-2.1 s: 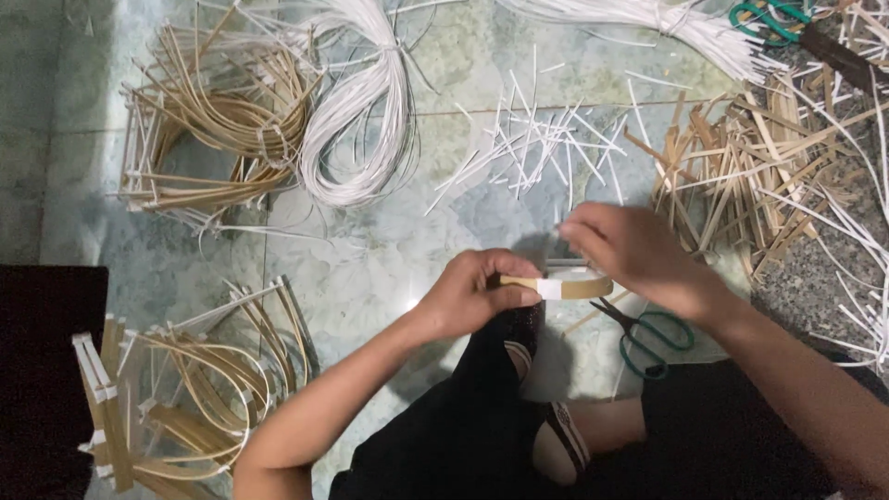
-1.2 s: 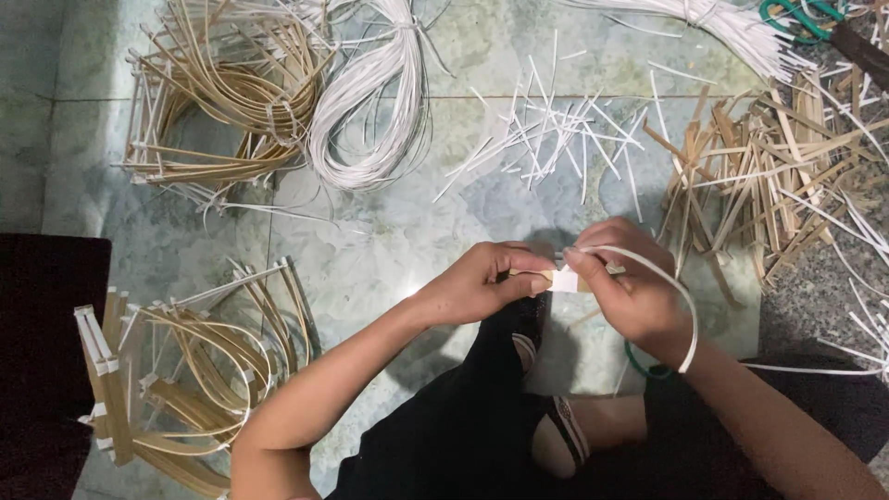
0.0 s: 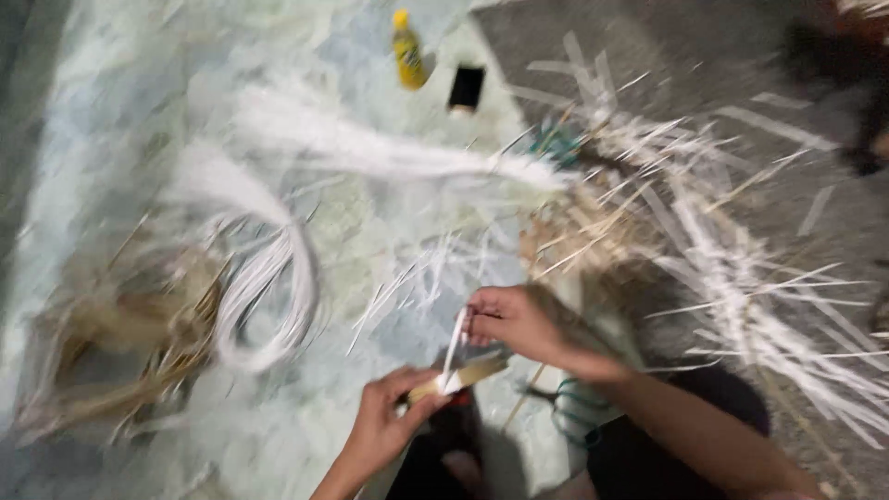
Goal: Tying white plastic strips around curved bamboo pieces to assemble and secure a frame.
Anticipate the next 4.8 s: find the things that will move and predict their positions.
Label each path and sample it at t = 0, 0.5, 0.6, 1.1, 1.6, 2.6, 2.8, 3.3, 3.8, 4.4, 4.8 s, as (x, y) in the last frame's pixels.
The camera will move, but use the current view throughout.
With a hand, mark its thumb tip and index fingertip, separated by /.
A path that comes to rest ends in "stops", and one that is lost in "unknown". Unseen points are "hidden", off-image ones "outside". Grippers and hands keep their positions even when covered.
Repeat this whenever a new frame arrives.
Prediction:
curved bamboo frame with white crossbars: (461, 378) (541, 319) (542, 316) (534, 313) (536, 320) (521, 319) (519, 322) (515, 323) (544, 326) (535, 325) (536, 308)
white plastic tying strip: (454, 344) (563, 284) (567, 279) (560, 274) (549, 286) (538, 299) (538, 290) (531, 299) (523, 296) (537, 315) (523, 291)
green-handled scissors: (567, 406) (567, 406) (567, 406) (567, 406) (567, 406) (567, 406) (567, 406) (567, 406) (567, 406) (567, 406) (620, 359)
left hand: (440, 401)/(441, 377) (522, 337)/(527, 313) (524, 334)/(532, 311) (521, 330)/(527, 304) (521, 335)/(528, 311) (523, 334)/(532, 311) (519, 336)/(528, 311) (516, 338)/(524, 313) (523, 341)/(531, 314) (520, 339)/(528, 319) (508, 326)/(515, 303)
right hand: (468, 326)/(462, 324) (550, 295)/(544, 289) (552, 285)/(549, 277) (542, 299)/(537, 291) (542, 310)/(537, 304) (545, 329)/(536, 313) (540, 327)/(535, 316) (538, 325)/(529, 314) (553, 303)/(556, 306) (559, 314)/(555, 306) (640, 376)/(646, 355)

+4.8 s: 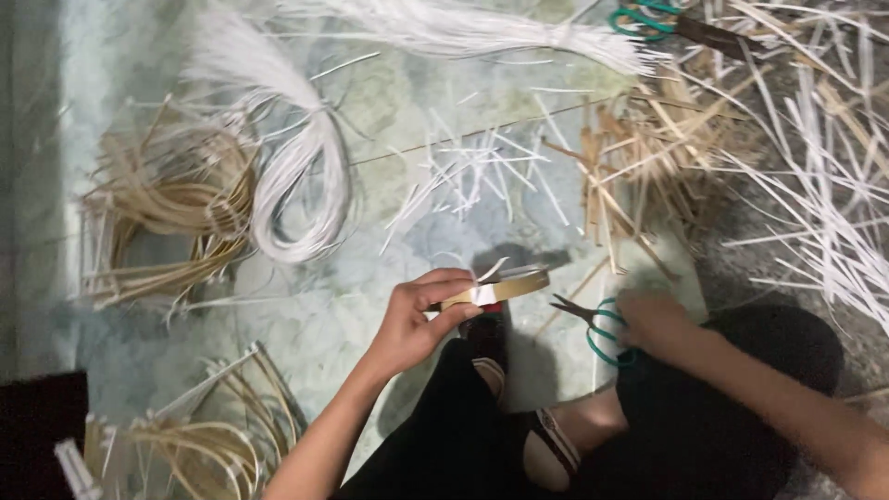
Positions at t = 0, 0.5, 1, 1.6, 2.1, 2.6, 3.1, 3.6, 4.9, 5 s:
curved bamboo frame with white crossbars: (500, 290) (501, 295) (502, 296) (501, 291) (498, 291) (499, 287) (499, 296) (498, 296) (489, 305) (482, 299)
white plastic tying strip: (485, 275) (485, 282) (487, 286) (485, 282) (483, 282) (484, 277) (484, 282) (510, 258) (501, 264) (498, 261)
green-handled scissors: (600, 325) (626, 294) (563, 287) (558, 373) (519, 363) (572, 358) (530, 331) stops
right hand: (620, 339)/(623, 318) (634, 331)/(640, 307) (571, 318)/(574, 269) (588, 357)/(562, 395) (566, 343)/(503, 383) (573, 369)/(573, 365) (507, 280)/(493, 260) (501, 273)/(499, 269) (490, 297)/(496, 292) (493, 302)/(498, 293)

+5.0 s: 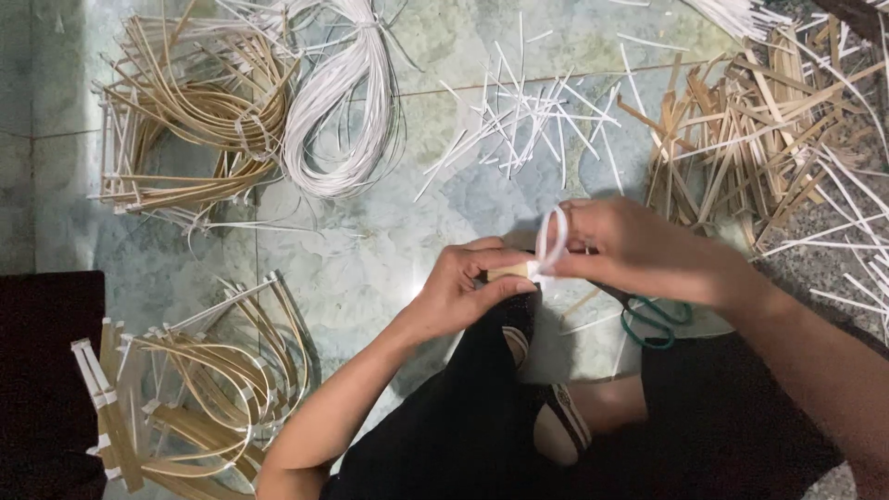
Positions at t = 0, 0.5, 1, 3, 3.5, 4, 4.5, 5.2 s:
curved bamboo frame with white crossbars: (528, 272) (551, 264) (541, 261) hidden hidden (561, 185) (618, 183) (607, 201)
white plastic tying strip: (554, 233) (543, 281) (535, 325) hidden hidden hidden (588, 228) (590, 240)
right hand: (543, 278)/(547, 268) (563, 354)/(565, 349) (542, 306)/(537, 290) (590, 234)/(610, 218) (602, 253)/(617, 235) (598, 248)/(574, 213) (613, 245)/(602, 222) (595, 245)/(601, 232)

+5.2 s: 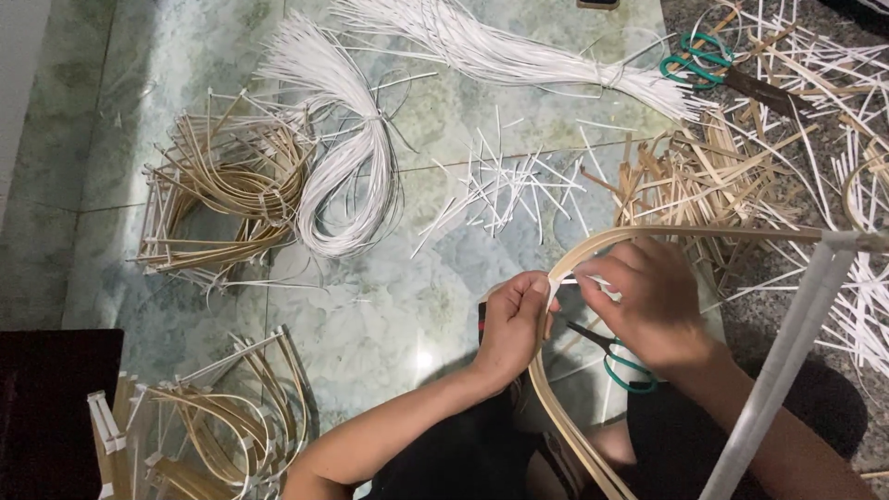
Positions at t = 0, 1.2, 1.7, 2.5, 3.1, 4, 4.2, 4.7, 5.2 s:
curved bamboo frame with white crossbars: (590, 247) (592, 254) (589, 251) (585, 253) (584, 253) (573, 246) stops
white plastic tying strip: (575, 281) (584, 287) (579, 291) (581, 290) (558, 291) (566, 288) (561, 285) (559, 285) (572, 282)
right hand: (580, 285)/(584, 273) (570, 293)/(575, 281) (565, 302)/(567, 288) (569, 294)/(572, 280) (566, 292)/(570, 279) (556, 295)/(556, 287) (557, 291)/(557, 283) (570, 289)/(572, 279) (564, 290)/(570, 277)

